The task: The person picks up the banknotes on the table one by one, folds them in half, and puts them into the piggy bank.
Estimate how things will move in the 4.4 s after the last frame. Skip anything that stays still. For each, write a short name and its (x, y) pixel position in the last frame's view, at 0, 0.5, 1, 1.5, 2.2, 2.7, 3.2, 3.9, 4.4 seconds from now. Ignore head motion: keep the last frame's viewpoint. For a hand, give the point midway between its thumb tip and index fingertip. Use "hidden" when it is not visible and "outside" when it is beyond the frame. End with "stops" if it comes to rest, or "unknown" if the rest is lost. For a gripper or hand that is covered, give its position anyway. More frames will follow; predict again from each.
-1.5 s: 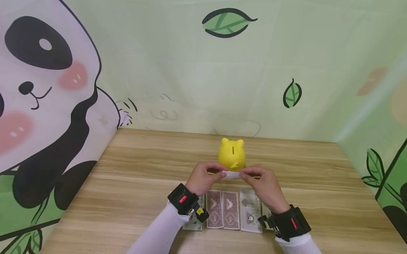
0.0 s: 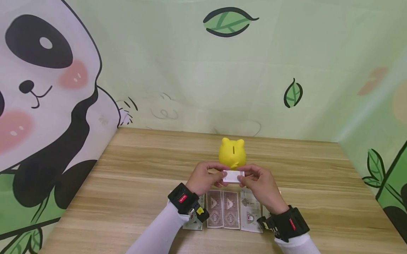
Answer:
left hand: (224, 169) (224, 169) (224, 169) (224, 169) (224, 169) (225, 168) (228, 172) (228, 175) (229, 175)

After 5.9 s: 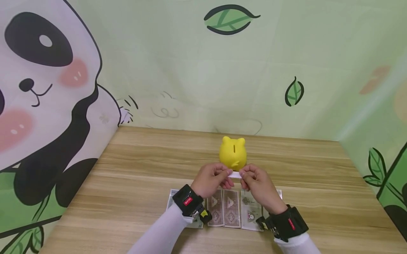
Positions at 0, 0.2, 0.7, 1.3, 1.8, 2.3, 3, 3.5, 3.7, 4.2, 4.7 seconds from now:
white banknote with green print: (235, 175) (234, 174) (236, 175) (231, 176) (235, 176) (235, 174) (235, 175) (234, 175) (234, 175) (240, 167) (251, 161)
left hand: (228, 171) (227, 171) (229, 171) (228, 174) (230, 173) (227, 171) (227, 171) (227, 171) (227, 170) (222, 161) (233, 158)
right hand: (235, 170) (235, 169) (236, 169) (231, 172) (233, 171) (234, 170) (232, 172) (235, 170) (235, 170) (239, 164) (248, 160)

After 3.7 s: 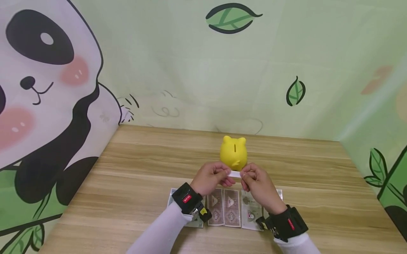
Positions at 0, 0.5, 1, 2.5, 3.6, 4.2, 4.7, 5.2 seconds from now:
white banknote with green print: (235, 174) (241, 166) (252, 161) (249, 164) (239, 153) (238, 152) (238, 150) (238, 147)
left hand: (227, 170) (222, 160) (234, 157) (237, 162) (235, 164) stops
right hand: (236, 170) (240, 164) (249, 160) (247, 161) (235, 150) (234, 146) (233, 145) (232, 144)

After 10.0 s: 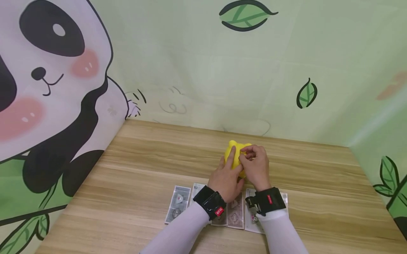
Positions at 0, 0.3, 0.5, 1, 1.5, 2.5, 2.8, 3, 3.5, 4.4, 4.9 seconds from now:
left hand: (239, 167) (239, 167) (239, 167) (239, 167) (241, 167) (203, 167) (181, 172) (173, 176) (170, 182) stops
right hand: (236, 151) (236, 151) (236, 151) (236, 151) (236, 152) (219, 161) (199, 179) (191, 188) (186, 199) (184, 206) (181, 207)

